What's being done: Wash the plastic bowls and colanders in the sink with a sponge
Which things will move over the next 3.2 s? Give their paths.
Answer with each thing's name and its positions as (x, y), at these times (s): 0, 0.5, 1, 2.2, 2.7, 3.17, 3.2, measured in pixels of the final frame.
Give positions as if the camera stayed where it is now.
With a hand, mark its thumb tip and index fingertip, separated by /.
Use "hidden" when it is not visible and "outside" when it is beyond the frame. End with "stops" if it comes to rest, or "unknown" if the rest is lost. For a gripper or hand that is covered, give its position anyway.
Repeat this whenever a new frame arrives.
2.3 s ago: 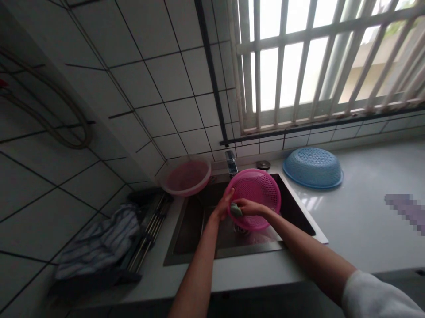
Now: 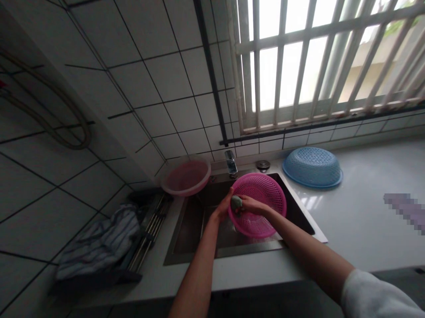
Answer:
bright pink plastic colander: (258, 205) (259, 207) (259, 195) (260, 203) stops
green scouring sponge: (236, 204) (238, 201) (240, 195) stops
left hand: (232, 188)/(243, 200) (234, 189)/(245, 199) (236, 194)/(236, 188) (235, 189)/(243, 189) (236, 189)/(247, 194) stops
right hand: (234, 205)/(233, 204) (234, 199)/(235, 200) (237, 194)/(236, 195) (237, 194)/(237, 194) (240, 190)/(241, 192) (238, 195)/(239, 196) (239, 191)/(240, 192)

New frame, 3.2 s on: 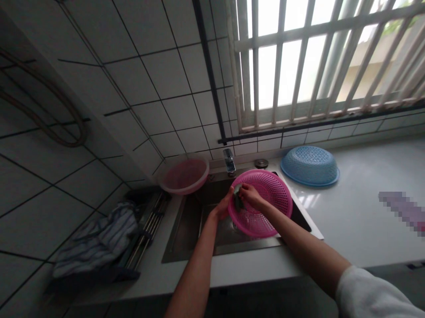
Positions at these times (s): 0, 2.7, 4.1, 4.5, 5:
green scouring sponge: (238, 195) (241, 190) (236, 198) (232, 204) (234, 211)
left hand: (233, 188)/(244, 191) (235, 192)/(239, 192) (231, 188)/(240, 191) (232, 188)/(242, 195) (229, 188)/(241, 199)
right hand: (237, 190)/(238, 191) (240, 184)/(241, 187) (234, 194)/(234, 195) (232, 202)/(233, 202) (232, 208)/(234, 207)

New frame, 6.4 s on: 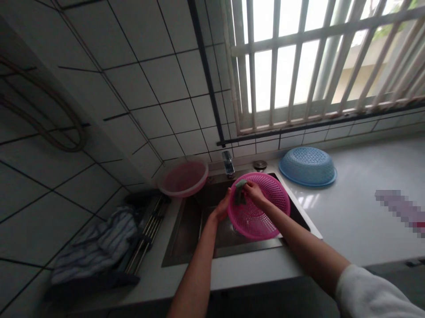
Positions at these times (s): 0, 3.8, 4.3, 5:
right hand: (240, 186)/(239, 189) (248, 177)/(246, 183) (242, 184)/(242, 186) (239, 186)/(239, 188)

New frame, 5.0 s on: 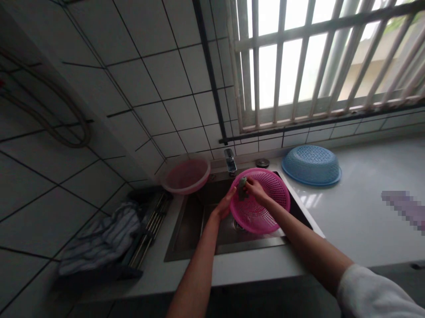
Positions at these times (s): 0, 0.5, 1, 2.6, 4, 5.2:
green scouring sponge: (242, 187) (243, 189) (239, 193) (235, 207) (235, 204) (236, 197)
right hand: (240, 184)/(240, 186) (243, 182)/(243, 186) (239, 186)/(239, 192) (231, 205)/(234, 206) (230, 201)/(232, 203) (235, 191)/(236, 195)

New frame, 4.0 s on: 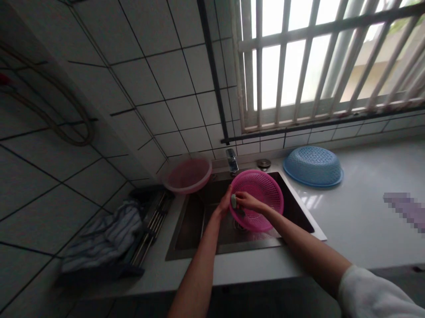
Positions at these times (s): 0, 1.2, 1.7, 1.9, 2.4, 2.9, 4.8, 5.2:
green scouring sponge: (236, 203) (237, 197) (235, 208) (241, 192) (236, 201) (237, 209) (237, 199) (245, 203)
right hand: (231, 200)/(233, 202) (236, 190)/(237, 195) (230, 204)/(232, 207) (242, 182)/(243, 184) (235, 194)/(236, 195) (232, 206)/(235, 208) (236, 198)/(236, 194) (245, 207)/(244, 208)

